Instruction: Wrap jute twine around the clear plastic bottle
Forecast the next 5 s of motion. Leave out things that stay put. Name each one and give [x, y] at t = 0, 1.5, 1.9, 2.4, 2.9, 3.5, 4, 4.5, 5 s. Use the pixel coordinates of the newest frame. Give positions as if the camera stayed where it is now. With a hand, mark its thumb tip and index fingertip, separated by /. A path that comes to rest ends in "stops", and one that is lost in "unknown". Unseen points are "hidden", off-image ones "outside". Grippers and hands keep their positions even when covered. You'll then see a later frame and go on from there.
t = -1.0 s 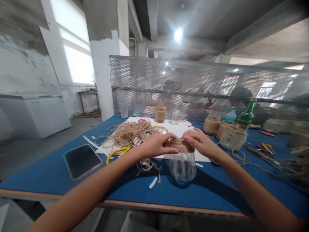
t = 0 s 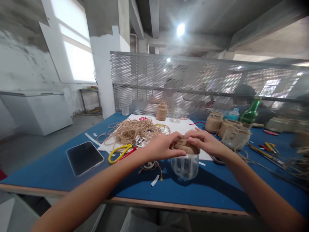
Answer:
jute twine strand: [174, 145] [173, 144] [174, 144] [170, 139] [174, 143] [170, 141] [173, 143] stops
left hand: [185, 155]/[182, 141] [182, 151]/[183, 139] [180, 150]/[185, 135] [176, 145]/[178, 134] [184, 151]/[184, 136] [176, 147]/[178, 134] [185, 151]/[183, 137] [177, 150]/[180, 136] [180, 152]/[181, 137]

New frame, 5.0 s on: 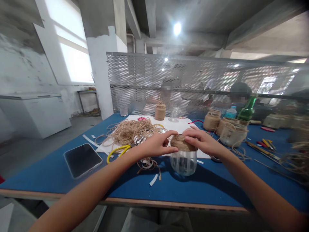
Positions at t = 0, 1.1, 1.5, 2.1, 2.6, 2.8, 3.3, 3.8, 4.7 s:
jute twine strand: [169, 143] [170, 142] [168, 140] [168, 137] [168, 138] [168, 139] [172, 143] [168, 135] [169, 141]
left hand: [177, 151]/[179, 136] [179, 148]/[180, 135] [175, 142]/[180, 132] [172, 144]/[176, 131] [173, 145]/[175, 133] [174, 146]/[177, 133] [183, 151]/[183, 137] [171, 142]/[173, 131] [178, 148]/[177, 136]
right hand: [185, 138]/[183, 142] [185, 136]/[186, 143] [185, 138]/[183, 143] [186, 137]/[184, 143] [187, 139]/[184, 143] [189, 141]/[186, 145] [186, 138]/[186, 145] [189, 137]/[189, 144] [188, 136]/[189, 144]

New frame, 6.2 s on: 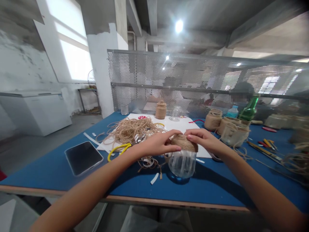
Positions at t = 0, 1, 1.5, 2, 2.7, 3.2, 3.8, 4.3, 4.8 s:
jute twine strand: [170, 141] [156, 133] [172, 141] [172, 139] [172, 138] [169, 138] [170, 141] stops
left hand: [181, 150]/[181, 135] [149, 122]/[143, 123] [177, 149]/[175, 141] [174, 144]/[176, 142] [177, 144]/[177, 132] [177, 144]/[178, 130] [183, 149]/[178, 136] [176, 148]/[179, 135] [180, 149]/[181, 136]
right hand: [187, 137]/[185, 143] [190, 133]/[190, 140] [188, 133]/[189, 140] [189, 133]/[189, 140] [189, 133]/[190, 141] [188, 133]/[185, 137] [184, 135]/[182, 139] [188, 135]/[185, 139] [182, 144]/[184, 140]

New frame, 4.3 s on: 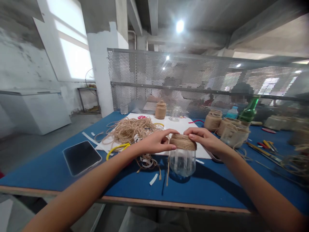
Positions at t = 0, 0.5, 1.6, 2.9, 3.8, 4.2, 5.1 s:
jute twine strand: [168, 141] [170, 141] [167, 136] [176, 140] [169, 140] [173, 142] [172, 142]
left hand: [176, 149]/[179, 136] [180, 149]/[180, 136] [159, 139]/[156, 139] [176, 145]/[178, 142] [177, 147]/[178, 133] [182, 150]/[182, 132] [181, 149]/[181, 134]
right hand: [188, 136]/[184, 140] [181, 144]/[183, 141] [184, 141]/[189, 141] [183, 141]/[189, 141] [185, 143]/[187, 142] [186, 135]/[186, 142] [186, 135]/[183, 139]

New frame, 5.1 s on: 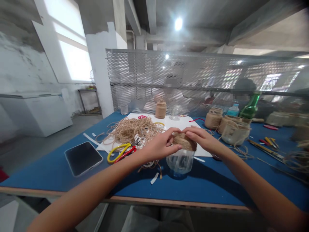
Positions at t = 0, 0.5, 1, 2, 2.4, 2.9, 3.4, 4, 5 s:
right hand: [186, 133]/[183, 138] [187, 133]/[184, 139] [187, 133]/[184, 138] [188, 134]/[185, 140] [187, 134]/[187, 141] [188, 136]/[185, 139] [190, 136]/[188, 140] [189, 137]/[189, 143] [190, 137]/[189, 144]

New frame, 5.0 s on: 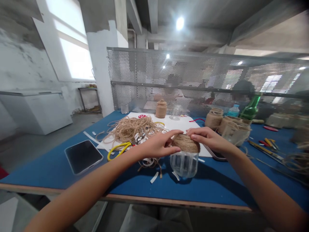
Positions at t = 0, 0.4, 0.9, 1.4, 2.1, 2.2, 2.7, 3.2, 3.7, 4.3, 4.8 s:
clear ribbed plastic bottle with twine-wrapped top: [185, 156] [185, 156] [187, 156] [187, 156] [188, 153] [182, 149] [181, 151] [184, 153] [181, 151] [184, 154] [190, 153]
jute twine strand: [172, 142] [171, 142] [173, 142] [172, 141] [172, 140] [169, 136] [169, 137] [172, 141] [169, 137] [172, 141] [173, 140]
left hand: [179, 151]/[183, 134] [179, 149]/[182, 134] [181, 150]/[183, 133] [178, 149]/[180, 135] [178, 146]/[180, 131] [176, 143]/[179, 129] [175, 143]/[178, 131] [180, 148]/[184, 131] [175, 144]/[177, 129] [180, 148]/[181, 132] [176, 146]/[178, 135]
right hand: [191, 137]/[190, 144] [191, 136]/[188, 142] [189, 135]/[189, 142] [189, 135]/[190, 142] [189, 132]/[187, 138] [190, 131]/[186, 136] [189, 132]/[187, 137] [188, 134]/[190, 142] [190, 134]/[190, 141] [189, 135]/[194, 143] [193, 131]/[200, 139]

